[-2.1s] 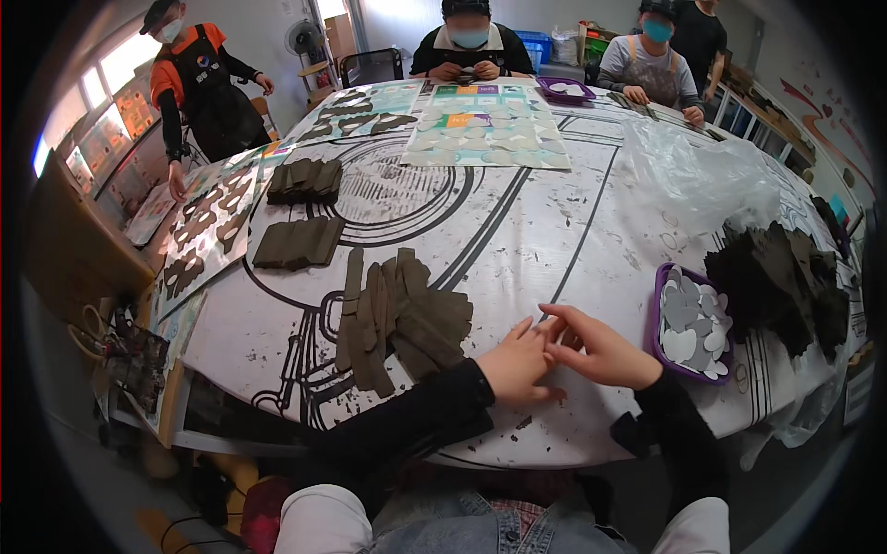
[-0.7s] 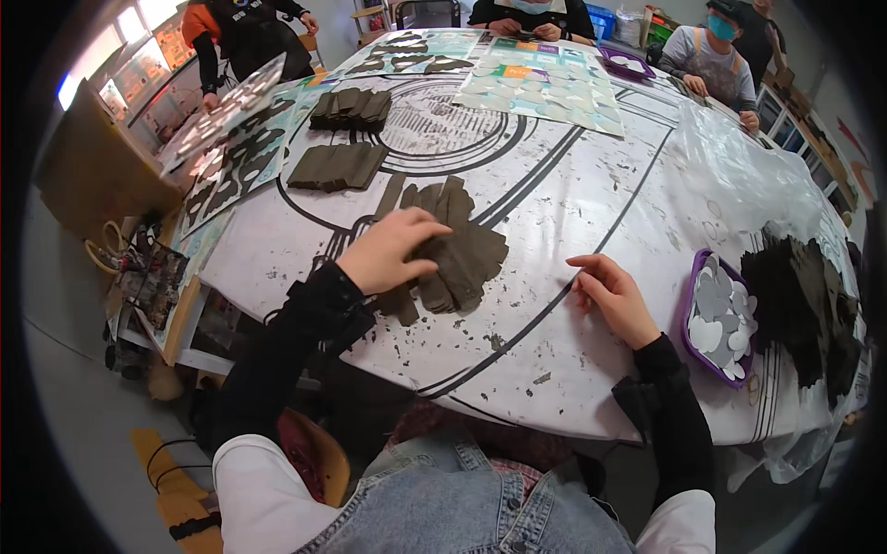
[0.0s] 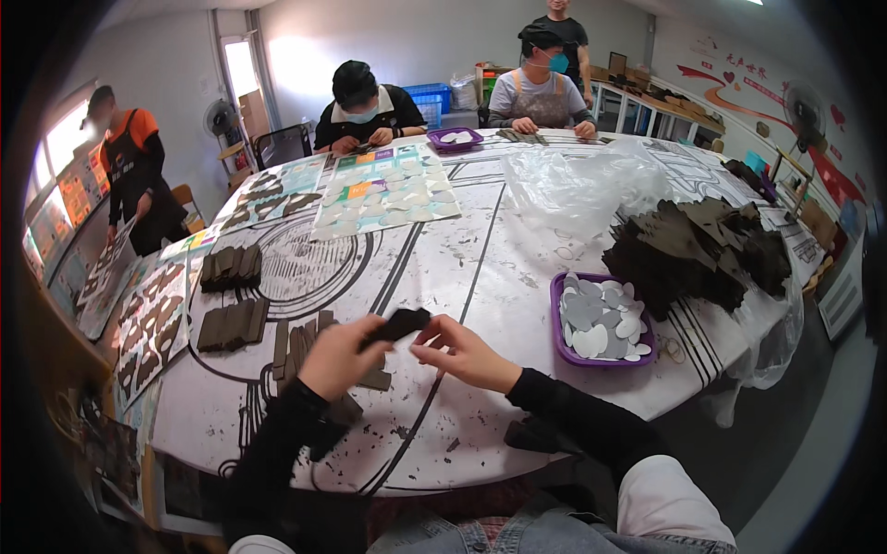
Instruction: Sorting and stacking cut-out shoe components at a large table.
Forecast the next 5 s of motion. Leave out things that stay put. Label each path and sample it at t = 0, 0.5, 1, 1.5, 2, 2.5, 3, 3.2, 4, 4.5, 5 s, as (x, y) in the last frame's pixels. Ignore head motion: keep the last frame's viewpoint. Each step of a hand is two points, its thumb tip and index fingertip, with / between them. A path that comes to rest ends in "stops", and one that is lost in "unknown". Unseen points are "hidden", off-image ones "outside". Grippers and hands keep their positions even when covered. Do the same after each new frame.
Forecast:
stack of dark olive strips: (396, 327) (430, 352) (421, 332) (384, 306) (406, 317) (414, 321) (418, 329) (444, 314) (423, 338) (435, 337) (427, 336)
left hand: (388, 348)/(384, 336) (427, 357)/(443, 359) (419, 345)/(427, 336) (391, 320)/(401, 303) (392, 321)/(415, 314) (408, 326)/(418, 327) (403, 330)/(428, 323) (413, 349)/(403, 325) (391, 320)/(383, 313) (348, 370)/(355, 357) (383, 321)/(408, 332)
right hand: (416, 349)/(418, 337) (440, 335)/(437, 320) (460, 312)/(453, 303) (471, 294)/(465, 294) (429, 316)/(429, 306) (436, 304)/(435, 302) (419, 339)/(410, 313) (442, 308)/(430, 304) (425, 312)/(411, 320) (432, 317)/(420, 324) (412, 338)/(410, 332)

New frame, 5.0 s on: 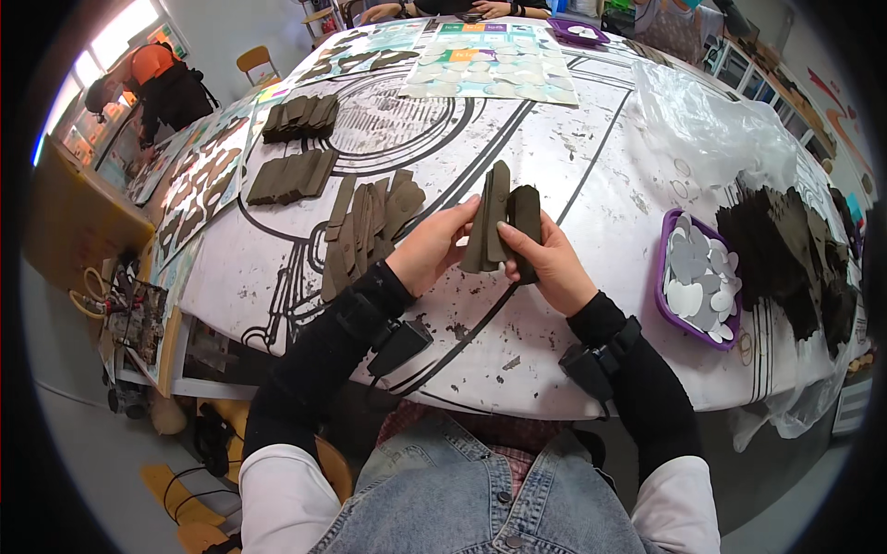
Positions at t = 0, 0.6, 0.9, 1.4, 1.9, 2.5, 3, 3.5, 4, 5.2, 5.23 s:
stack of dark olive strips: (525, 229) (537, 222) (528, 208) (529, 235) (518, 238) (580, 202) (558, 203) (514, 237) (513, 257) (515, 261) (513, 253)
left hand: (474, 197)/(499, 217) (491, 225)/(498, 215) (510, 251)/(507, 197) (409, 215)/(385, 195) (384, 190)/(379, 188) (501, 198)/(513, 202) (486, 177)/(507, 181) (500, 216)/(515, 208) (476, 213)/(493, 201) (433, 229)/(415, 204) (433, 231)/(415, 207)
right hand: (505, 225)/(502, 217) (526, 207)/(517, 209) (512, 213)/(499, 212) (537, 205)/(514, 215) (530, 209)/(500, 218) (550, 192)/(554, 191) (529, 219)/(535, 185) (511, 247)/(511, 230) (525, 277)/(519, 251) (542, 281)/(545, 255) (537, 277)/(543, 253)

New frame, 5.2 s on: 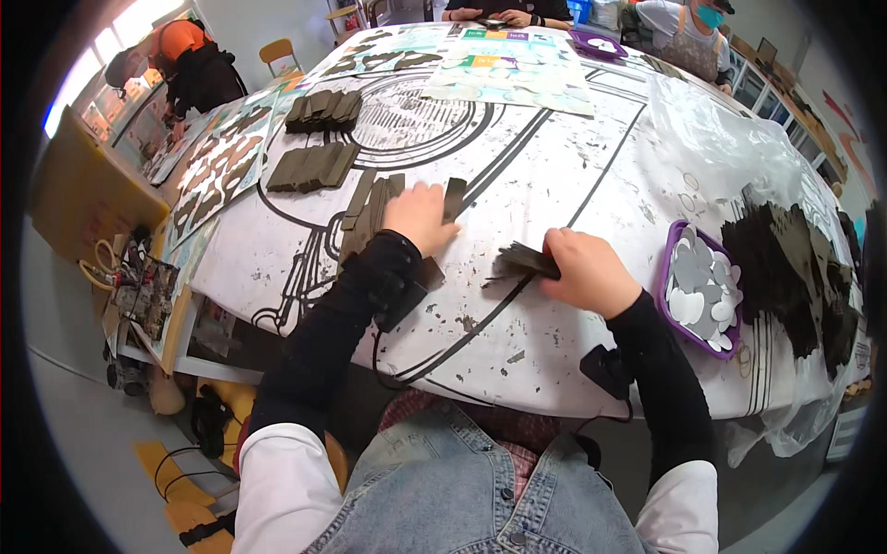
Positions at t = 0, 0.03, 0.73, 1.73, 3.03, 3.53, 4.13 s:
stack of dark olive strips: (528, 260) (526, 253) (549, 248) (539, 222) (534, 244) (550, 245) (550, 240)
left hand: (451, 225)/(434, 200) (450, 227)/(434, 203) (519, 219)/(549, 213) (534, 236)/(522, 165) (525, 234)/(516, 185) (532, 255)/(545, 225) (526, 248)/(539, 219)
right hand: (552, 282)/(557, 257) (548, 277)/(555, 255) (559, 228)/(519, 235) (546, 233)/(552, 219) (541, 265)/(544, 232) (548, 264)/(562, 231) (552, 257)/(574, 196)

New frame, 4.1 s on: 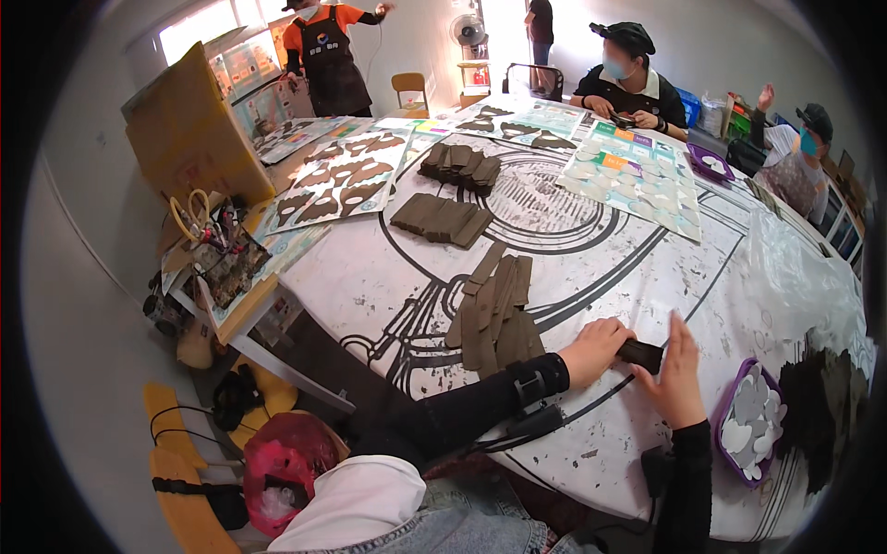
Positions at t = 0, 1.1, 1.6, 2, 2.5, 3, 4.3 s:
stack of dark olive strips: (639, 355) (616, 338) (609, 342) (602, 342) (636, 335) (631, 342) (639, 340)
left hand: (615, 357)/(634, 334) (528, 258)/(544, 245) (559, 280)/(576, 282) (563, 320)/(584, 307) (484, 296)/(485, 286) (485, 255)/(480, 255) (616, 320)/(623, 305)
right hand: (635, 370)/(671, 320) (609, 355)/(627, 348) (607, 359)/(622, 341) (602, 362)/(616, 346) (632, 337)/(632, 339) (628, 344)/(629, 343) (646, 339)/(630, 333)

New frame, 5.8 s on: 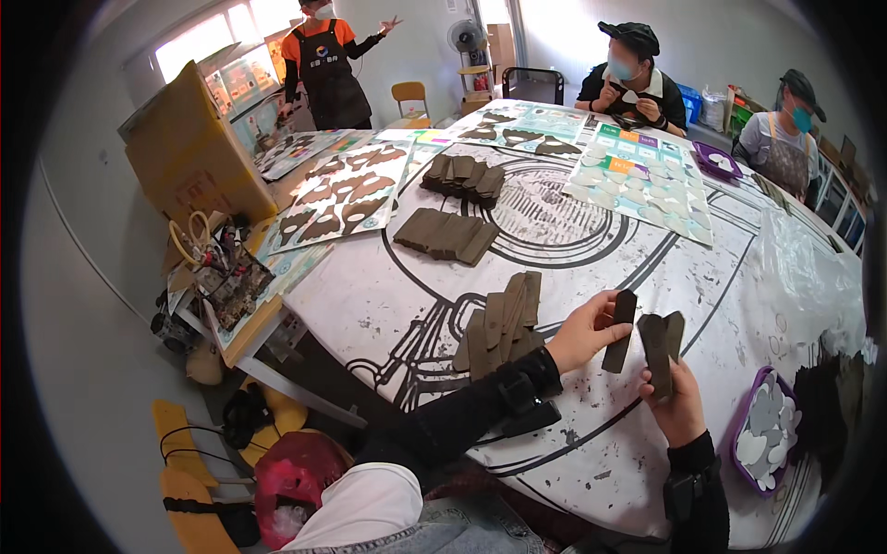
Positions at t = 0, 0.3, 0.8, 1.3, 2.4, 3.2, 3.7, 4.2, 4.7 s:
stack of dark olive strips: (660, 352) (673, 347) (648, 357) (640, 372) (645, 372) (637, 366) (625, 360) stops
left hand: (626, 328)/(629, 311) (645, 361)/(649, 351) (646, 362)/(642, 328) (640, 365)/(651, 334) (626, 381)/(647, 348) (624, 373)/(639, 345) (417, 125)/(408, 110) outside (471, 182)/(451, 103)
right hand: (672, 354)/(659, 347) (662, 361)/(682, 333) (658, 362)/(654, 340) (646, 392)/(652, 353) (638, 390)/(661, 354) (639, 387)/(652, 348) (640, 380)/(649, 356) stops

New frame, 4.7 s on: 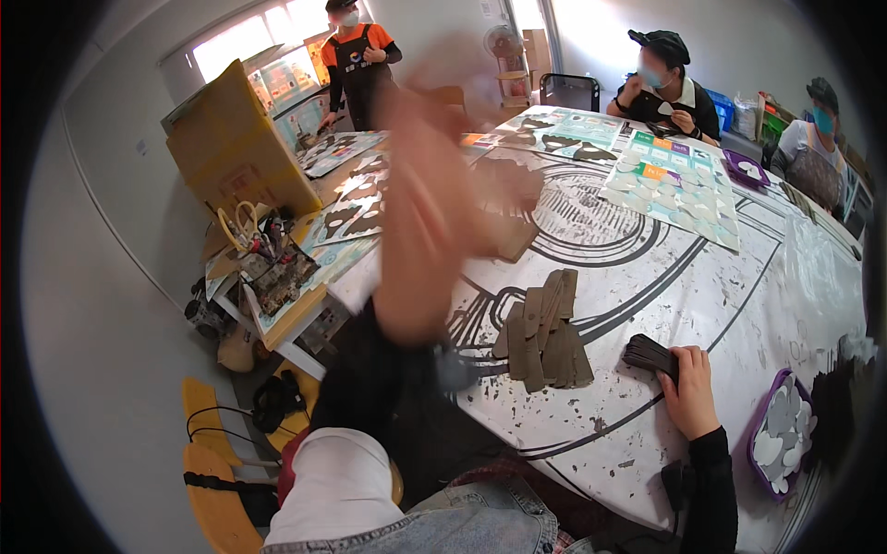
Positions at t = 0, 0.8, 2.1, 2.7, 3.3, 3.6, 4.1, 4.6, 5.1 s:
stack of dark olive strips: (651, 357) (654, 361) (655, 369) (657, 371) (658, 367) (658, 374) (664, 382) (658, 376) (647, 388)
left hand: (504, 168)/(483, 99) (633, 380)/(654, 336) (658, 333)/(673, 324) (663, 333)/(680, 336) (670, 351)/(676, 345) (675, 371)/(677, 362) (676, 382)/(689, 372) (678, 362)/(672, 373) (664, 339)/(656, 363)
right hand: (665, 375)/(674, 352) (656, 377)/(664, 348) (637, 389)/(658, 365) (642, 388)/(667, 346) (643, 392)/(658, 362) (648, 389)/(659, 353) (638, 395)/(654, 362) (639, 392)/(647, 369) (629, 399)/(638, 371)

